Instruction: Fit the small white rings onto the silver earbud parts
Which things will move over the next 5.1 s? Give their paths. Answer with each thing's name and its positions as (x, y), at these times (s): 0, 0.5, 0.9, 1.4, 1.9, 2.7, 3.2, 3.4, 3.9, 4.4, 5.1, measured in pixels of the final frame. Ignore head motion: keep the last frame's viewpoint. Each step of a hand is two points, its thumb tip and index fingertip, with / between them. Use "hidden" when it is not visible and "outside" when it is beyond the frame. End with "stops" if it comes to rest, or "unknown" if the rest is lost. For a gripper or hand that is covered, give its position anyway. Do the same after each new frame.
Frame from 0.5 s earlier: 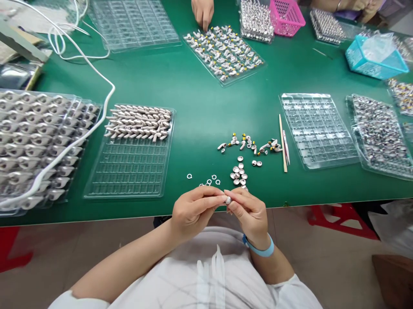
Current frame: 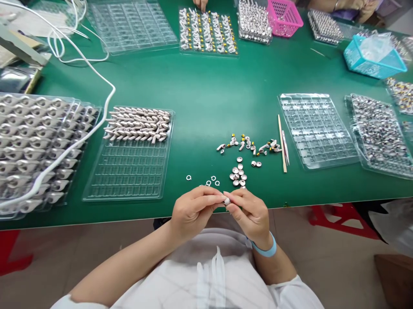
left hand: (219, 201)/(227, 201) (217, 199)/(225, 199) (218, 201)/(232, 198) (218, 200)/(231, 196) (218, 203)/(233, 196) (220, 203)/(225, 205) (225, 206)/(233, 203) stops

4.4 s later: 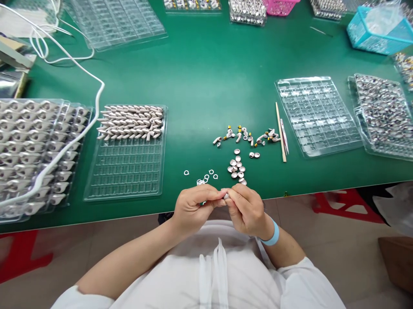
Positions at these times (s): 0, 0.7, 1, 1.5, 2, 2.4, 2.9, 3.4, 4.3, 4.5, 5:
left hand: (224, 199)/(229, 197) (223, 197)/(223, 199) (222, 198)/(222, 197) (220, 198)/(224, 197) (219, 198)/(222, 199) (220, 199)/(224, 199) (220, 198)/(224, 195) (226, 204)/(220, 198) stops

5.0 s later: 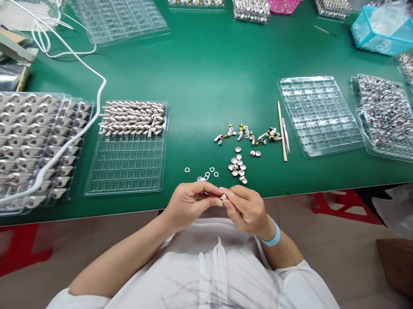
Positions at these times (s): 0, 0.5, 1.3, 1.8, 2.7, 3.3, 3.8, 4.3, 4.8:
small silver earbud part: (223, 197) (223, 198) (222, 193) (221, 191) (222, 192) (220, 194) (223, 188) (230, 191) (229, 189)
left hand: (221, 201)/(221, 197) (219, 203)/(219, 201) (219, 196)/(220, 196) (222, 195)/(216, 193) (225, 198)/(223, 186) (222, 199)/(221, 190) (221, 192)/(224, 182) (226, 194)/(230, 193) (220, 191)/(229, 191)
right hand: (229, 203)/(220, 190) (229, 206)/(221, 189) (227, 200)/(220, 186) (227, 199)/(217, 185) (228, 201)/(220, 187) (226, 204)/(219, 188) (228, 196)/(220, 182) (234, 195)/(226, 182) (234, 192)/(229, 183)

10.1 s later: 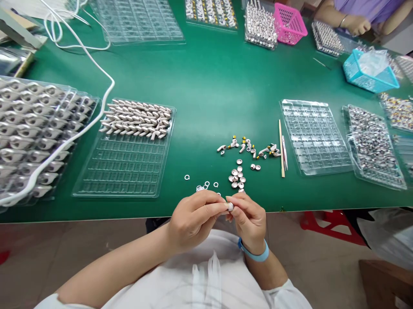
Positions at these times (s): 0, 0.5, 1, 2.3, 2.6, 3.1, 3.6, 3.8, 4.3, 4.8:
small silver earbud part: (230, 207) (230, 207) (229, 207) (225, 203) (226, 201) (228, 205) (229, 205) (227, 208) (227, 212) (225, 217)
left hand: (218, 209)/(230, 209) (220, 209)/(230, 209) (220, 209)/(227, 208) (219, 203)/(230, 200) (217, 203)/(231, 198) (221, 207)/(234, 201) (225, 208)/(231, 203) (228, 215)/(226, 205) (228, 216)/(220, 207) (227, 223)/(218, 216)
right hand: (232, 209)/(229, 200) (233, 213)/(230, 200) (232, 212)/(229, 199) (227, 209)/(222, 197) (227, 208)/(221, 198) (231, 210)/(225, 203) (233, 211)/(226, 198) (233, 214)/(225, 201) (232, 219)/(226, 204) (230, 223)/(222, 210)

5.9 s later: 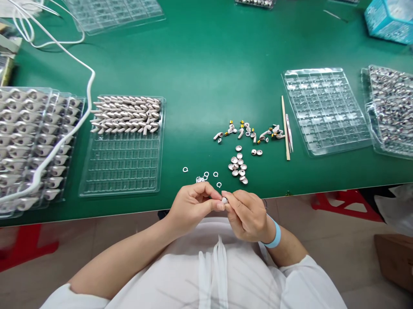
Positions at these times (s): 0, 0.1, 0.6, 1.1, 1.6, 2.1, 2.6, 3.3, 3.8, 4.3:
small silver earbud part: (224, 200) (224, 200) (221, 198) (215, 191) (217, 194) (218, 193) (218, 188) (222, 183) (223, 183) (225, 191)
left hand: (229, 206)/(219, 203) (228, 205)/(218, 201) (224, 201)/(215, 199) (216, 194)/(208, 194) (220, 198)/(211, 197) (221, 198)/(212, 197) (221, 190)/(212, 192) (222, 184)/(221, 178) (223, 184)/(221, 179) (226, 194)/(224, 186)
right hand: (231, 209)/(224, 193) (230, 208)/(224, 193) (227, 204)/(221, 191) (220, 198)/(212, 184) (224, 201)/(215, 187) (225, 203)/(217, 187) (225, 195)/(216, 182) (227, 190)/(218, 177) (227, 191)/(219, 180) (230, 196)/(220, 189)

